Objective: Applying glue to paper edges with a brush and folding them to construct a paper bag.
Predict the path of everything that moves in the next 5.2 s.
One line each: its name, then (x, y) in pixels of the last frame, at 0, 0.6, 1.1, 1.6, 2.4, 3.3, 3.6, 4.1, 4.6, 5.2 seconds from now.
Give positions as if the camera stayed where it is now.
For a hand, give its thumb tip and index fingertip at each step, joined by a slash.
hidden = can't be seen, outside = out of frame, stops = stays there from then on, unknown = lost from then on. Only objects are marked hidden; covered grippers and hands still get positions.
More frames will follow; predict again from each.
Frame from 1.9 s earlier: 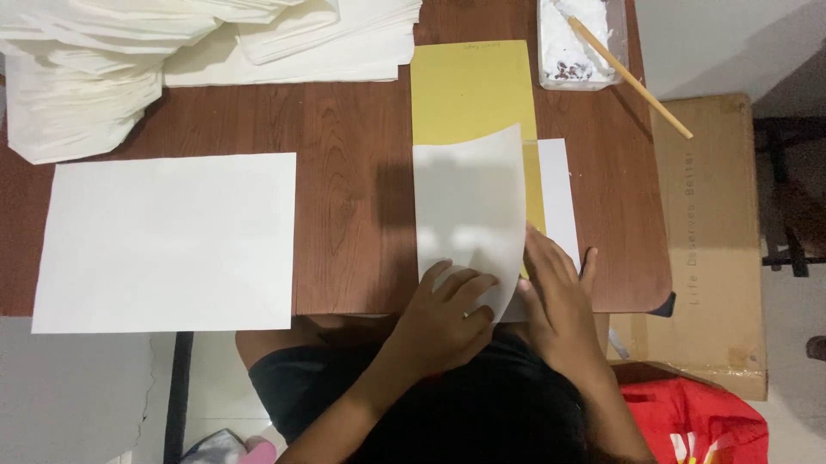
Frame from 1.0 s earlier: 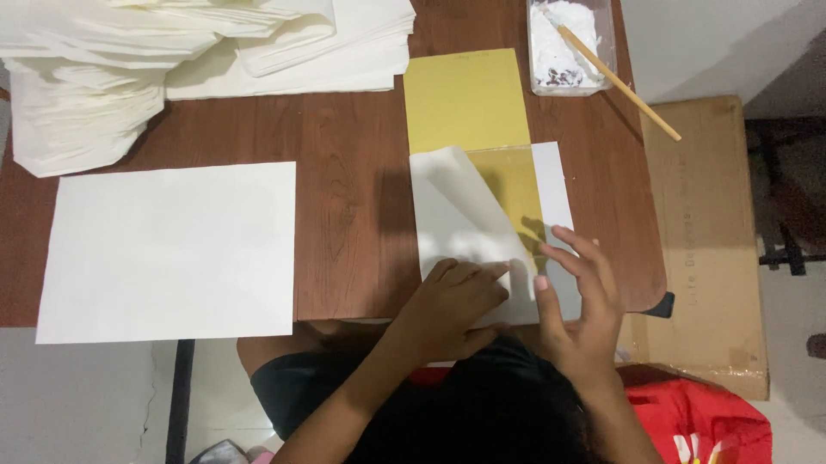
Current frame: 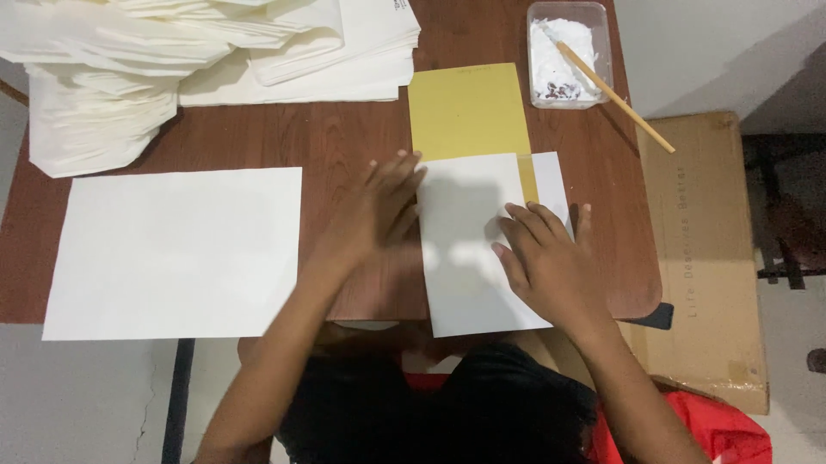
folded white paper sheet: (484, 242) (487, 243) (489, 242) (490, 240) (492, 240) (497, 246) (491, 248) (473, 275) (473, 280) (464, 295)
left hand: (415, 209)/(422, 175) (425, 226)/(422, 173) (428, 224)/(422, 177) (430, 220)/(418, 171) (429, 221)/(422, 176) (432, 217)/(421, 175) (427, 222)/(418, 204) (433, 228)/(419, 211) (402, 223)/(405, 216) (399, 234)/(406, 234)
right hand: (496, 243)/(502, 224) (453, 244)/(458, 198) (474, 350)/(472, 318) (489, 329)/(495, 328) (495, 330)/(495, 314) (509, 180)/(516, 160) (505, 120)/(511, 125) (509, 114)/(501, 121) (550, 108)/(537, 99) (527, 127)/(520, 123)

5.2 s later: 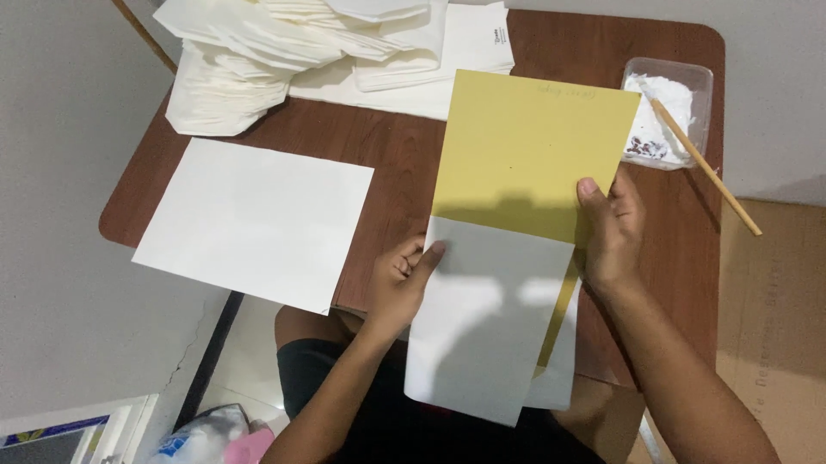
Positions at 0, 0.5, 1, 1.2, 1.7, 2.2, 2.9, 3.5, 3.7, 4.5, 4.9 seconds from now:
folded white paper sheet: (488, 320) (487, 326) (482, 324) (482, 324) (474, 318) (474, 319) (485, 295) (490, 288) (492, 285) stops
yellow cardboard template: (529, 168) (532, 169) (530, 169) (530, 170) (506, 158) (500, 163) (489, 151) (510, 160) stops
left hand: (440, 246)/(448, 248) (440, 254)/(445, 275) (432, 254)/(430, 284) (436, 254)/(435, 280) (414, 248)/(429, 262) (426, 242)/(440, 254) (425, 227)/(431, 246) (460, 296)/(462, 235) (459, 294)/(470, 230) (459, 306)/(473, 230) (453, 269)/(464, 218)
right hand: (590, 171)/(584, 167) (592, 178)/(592, 176) (589, 175)/(586, 169) (587, 175)/(585, 172) (531, 233)/(547, 166) (519, 229)/(531, 172) (529, 219)/(531, 170) (541, 215)/(548, 184) (543, 215)/(551, 185) (500, 252)/(502, 220) (492, 273)/(491, 236)

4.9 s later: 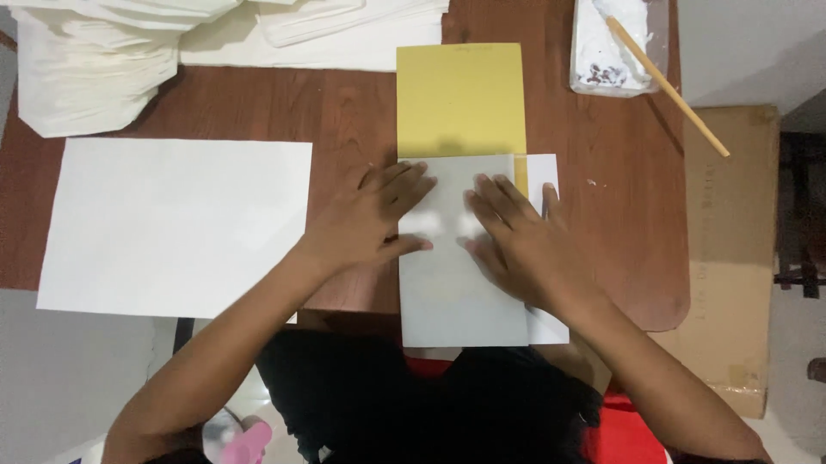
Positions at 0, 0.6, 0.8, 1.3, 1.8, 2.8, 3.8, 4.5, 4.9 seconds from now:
wooden glue brush: (661, 79) (661, 79) (661, 79) (661, 79) (661, 79) (755, 19) (728, 132) (671, 169) (676, 169)
left hand: (431, 245)/(431, 186) (416, 227)/(431, 174) (419, 226)/(429, 175) (424, 226)/(428, 173) (453, 230)/(454, 169) (458, 200)/(468, 159) (473, 215)/(480, 150) (478, 222)/(484, 154) (477, 222)/(487, 153)
right hand: (473, 242)/(464, 201) (413, 365)/(389, 282) (422, 384)/(386, 291) (478, 355)/(488, 304) (676, 311)/(660, 323) outside/(785, 20) outside/(789, 127) (730, 173)/(689, 165) (738, 170)/(695, 162)

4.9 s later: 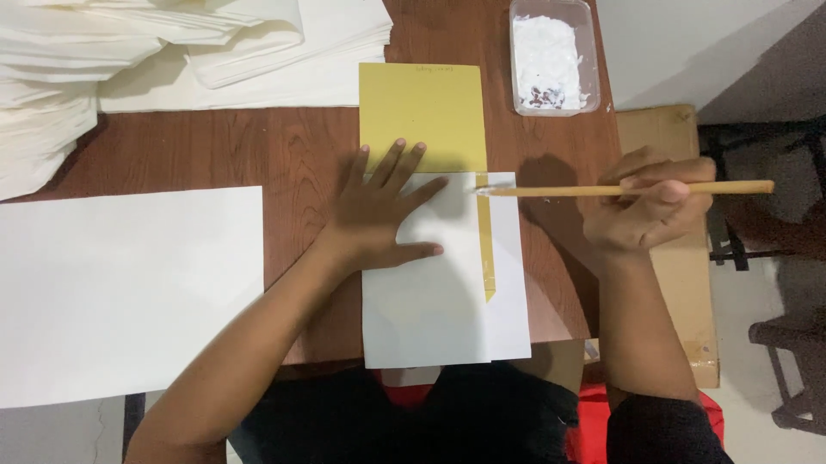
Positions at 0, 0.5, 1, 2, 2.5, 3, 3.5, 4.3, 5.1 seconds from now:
wooden glue brush: (623, 189) (628, 187) (662, 156) (687, 155) (618, 151) (629, 146) (627, 179) (628, 167) (692, 158)
left hand: (441, 251)/(443, 180) (442, 253)/(441, 180) (442, 253)/(443, 180) (444, 254)/(442, 177) (446, 268)/(442, 177) stops
right hand: (680, 193)/(639, 181) (688, 181)/(647, 178) (697, 171)/(744, 179) (772, 162)/(720, 150) (695, 88)/(653, 118) (694, 110)/(659, 121) (686, 145)/(652, 158) (678, 146)/(637, 151) (767, 157)/(718, 148)

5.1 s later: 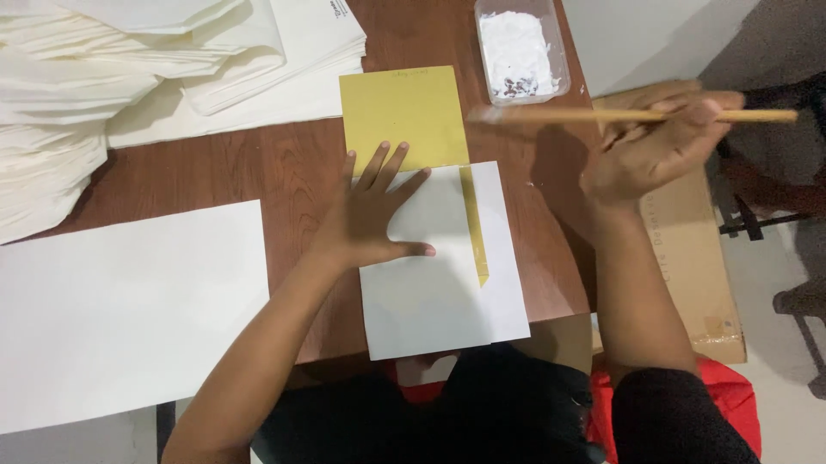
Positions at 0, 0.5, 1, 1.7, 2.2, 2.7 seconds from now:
wooden glue brush: (634, 116) (643, 76) (598, 118) (571, 125) (585, 206) (596, 268)
left hand: (438, 255)/(425, 171) (438, 254)/(425, 174) (437, 255)/(423, 177) (439, 274)/(426, 173) (436, 273)/(423, 173) (430, 276)/(413, 178)
right hand: (707, 108)/(668, 107) (689, 65)/(653, 78) (664, 48)/(630, 86) (618, 77)/(598, 99) (623, 177)/(626, 195) (665, 276)/(642, 277)

